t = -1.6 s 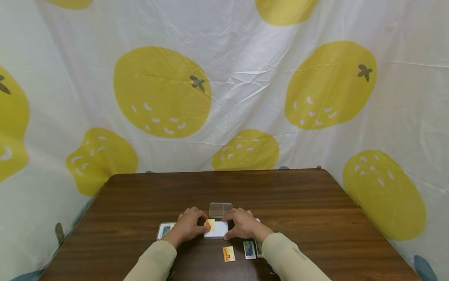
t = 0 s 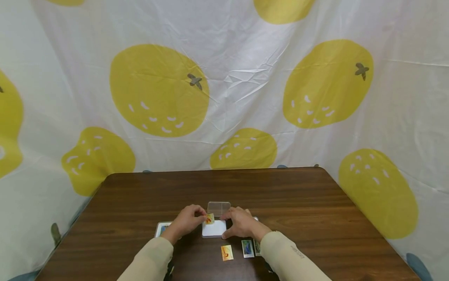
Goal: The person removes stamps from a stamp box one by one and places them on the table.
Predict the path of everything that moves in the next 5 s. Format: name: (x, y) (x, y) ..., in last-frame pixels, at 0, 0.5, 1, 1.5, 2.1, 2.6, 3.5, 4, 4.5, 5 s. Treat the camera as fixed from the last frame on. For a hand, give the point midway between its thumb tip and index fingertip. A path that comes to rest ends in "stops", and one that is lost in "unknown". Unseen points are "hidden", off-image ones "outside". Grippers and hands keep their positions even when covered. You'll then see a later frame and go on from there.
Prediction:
orange-yellow postage stamp: (210, 219) (210, 218) (208, 221) (210, 235) (209, 248) (210, 250) stops
left hand: (210, 213) (210, 213) (208, 215) (209, 228) (210, 239) (211, 241) (210, 239) (208, 226) (204, 208) (209, 202)

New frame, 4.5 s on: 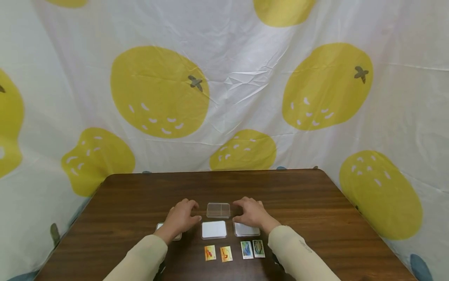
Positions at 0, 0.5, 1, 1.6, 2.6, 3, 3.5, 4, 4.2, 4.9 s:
clear plastic stamp box lid: (218, 210) (218, 210) (219, 210) (219, 210) (213, 215) (213, 221) (214, 227) stops
left hand: (203, 209) (209, 203) (212, 204) (214, 207) (209, 212) (208, 217) (209, 223) stops
right hand: (235, 208) (232, 205) (230, 206) (230, 207) (225, 210) (225, 216) (225, 221) (226, 224) stops

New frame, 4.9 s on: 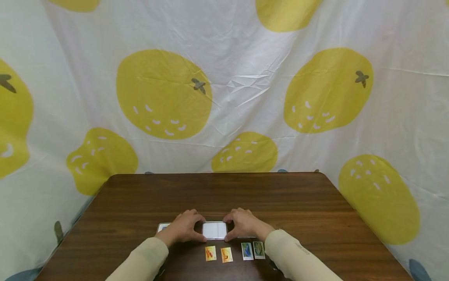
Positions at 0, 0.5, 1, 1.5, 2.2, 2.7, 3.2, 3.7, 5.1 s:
left hand: (210, 227) (209, 227) (209, 227) (209, 227) (209, 227) (209, 225) (206, 223) (200, 221) (166, 225)
right hand: (226, 227) (226, 227) (226, 227) (226, 227) (226, 226) (226, 224) (225, 223) (222, 220) (196, 219)

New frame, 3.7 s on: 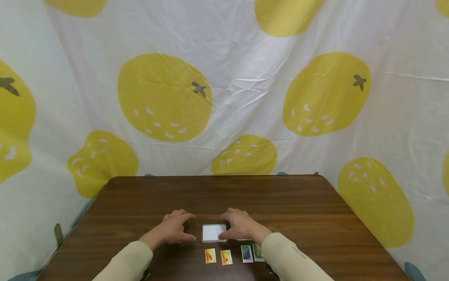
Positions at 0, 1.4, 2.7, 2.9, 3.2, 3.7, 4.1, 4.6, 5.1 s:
left hand: (200, 223) (166, 228) (168, 230) stops
right hand: (222, 223) (195, 221) (183, 229) stops

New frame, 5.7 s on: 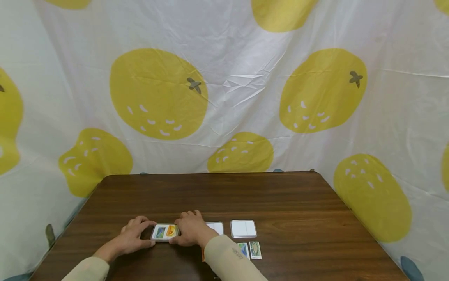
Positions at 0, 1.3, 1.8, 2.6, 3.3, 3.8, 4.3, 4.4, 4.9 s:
clear plastic stamp box lid: (165, 233) (165, 233) (165, 232) (165, 233) (166, 232) (164, 232) (166, 232) (167, 231) (171, 223)
right hand: (178, 228) (176, 229) (176, 229) (177, 228) (177, 228) (176, 228) (177, 227) (177, 226) (184, 218)

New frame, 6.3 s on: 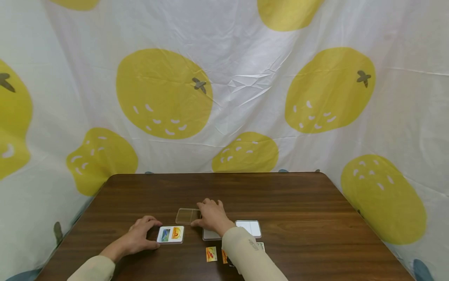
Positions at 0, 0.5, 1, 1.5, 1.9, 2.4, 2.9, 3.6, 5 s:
right hand: (199, 209) (197, 208) (193, 212) (189, 217) (188, 220) (185, 226) stops

